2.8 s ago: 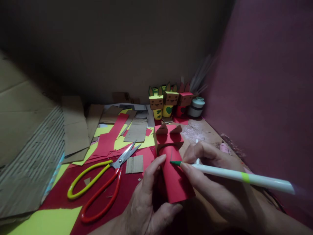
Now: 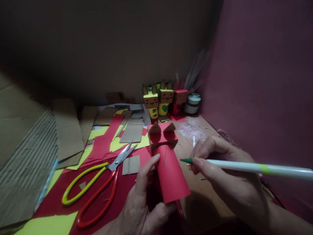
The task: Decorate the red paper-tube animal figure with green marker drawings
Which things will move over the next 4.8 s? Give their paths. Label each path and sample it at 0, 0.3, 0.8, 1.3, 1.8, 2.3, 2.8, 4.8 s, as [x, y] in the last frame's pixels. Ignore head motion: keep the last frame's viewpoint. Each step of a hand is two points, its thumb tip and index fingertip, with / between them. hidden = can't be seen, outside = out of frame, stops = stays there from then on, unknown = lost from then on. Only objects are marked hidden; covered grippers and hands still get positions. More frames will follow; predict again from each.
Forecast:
white marker with green tip: [246, 168] [225, 167] [214, 164] [209, 160] [208, 159] [216, 158] [220, 153] [220, 153]
left hand: [171, 199]/[161, 157] [172, 200]/[159, 156] [173, 200]/[156, 155] [174, 201]/[157, 155] [174, 201]/[158, 155] [172, 200]/[158, 155] [175, 199]/[157, 155] [175, 189]/[155, 156]
right hand: [190, 157]/[200, 168] [175, 156]/[180, 159] [168, 157]/[173, 164] [168, 158]/[173, 166] [168, 157]/[171, 164] [173, 154]/[181, 164] [177, 153]/[186, 160] [185, 155]/[192, 158]

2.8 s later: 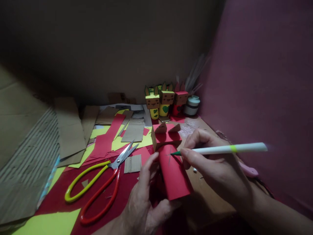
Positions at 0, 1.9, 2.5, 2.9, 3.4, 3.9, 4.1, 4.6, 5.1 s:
white marker with green tip: [220, 150] [220, 150] [228, 157] [236, 171] [240, 182] [224, 170] [222, 168] [218, 169] [228, 170]
left hand: [178, 194]/[160, 153] [179, 184]/[158, 153] [173, 189]/[159, 155] [177, 193]/[159, 154] [177, 200]/[159, 154] [175, 197]/[161, 155] [174, 197]/[160, 155] [176, 197]/[161, 155] [177, 200]/[161, 156]
right hand: [180, 151]/[189, 157] [187, 153]/[194, 155] [188, 157]/[198, 162] [185, 166]/[196, 173] [180, 168]/[191, 178] [175, 158]/[181, 166] [173, 158]/[179, 167] [172, 156]/[178, 167] [176, 159]/[183, 167]

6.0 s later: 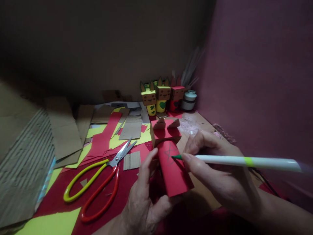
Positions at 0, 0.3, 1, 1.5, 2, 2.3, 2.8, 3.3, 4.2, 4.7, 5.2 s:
red paper-tube animal figure: [170, 157] [170, 157] [170, 157] [167, 158] [160, 161] [162, 161] [164, 161] stops
white marker with green tip: [236, 161] [238, 161] [236, 160] [239, 155] [228, 153] [235, 169] [229, 172] [229, 172] [234, 171] stops
left hand: [174, 191]/[158, 150] [173, 190]/[159, 149] [175, 184]/[159, 149] [172, 183]/[152, 147] [166, 182]/[143, 146] [170, 183]/[152, 146] [173, 182]/[156, 148] [174, 184]/[158, 149] [175, 189]/[158, 149] [173, 187]/[156, 148] [175, 186]/[158, 149]
right hand: [182, 155]/[193, 164] [185, 154]/[196, 164] [189, 156]/[199, 162] [190, 150]/[202, 157] [188, 148]/[197, 156] [187, 160]/[192, 165] [180, 163]/[187, 169] [180, 164]/[187, 172] [183, 161]/[191, 169] stops

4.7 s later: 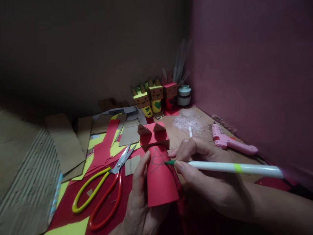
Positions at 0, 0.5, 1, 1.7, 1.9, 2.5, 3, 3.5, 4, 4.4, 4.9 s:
white marker with green tip: [224, 167] [223, 167] [224, 169] [222, 170] [224, 168] [224, 170] [222, 165] [226, 165] [225, 165] [221, 165] [220, 159]
right hand: [173, 163]/[183, 169] [173, 164]/[183, 170] [174, 165]/[184, 172] [172, 167]/[181, 173] [173, 164]/[183, 171] [173, 164]/[182, 173] [174, 160]/[181, 167] [176, 160]/[185, 169] [175, 159]/[183, 166] [174, 160]/[182, 167] [177, 156]/[185, 164]

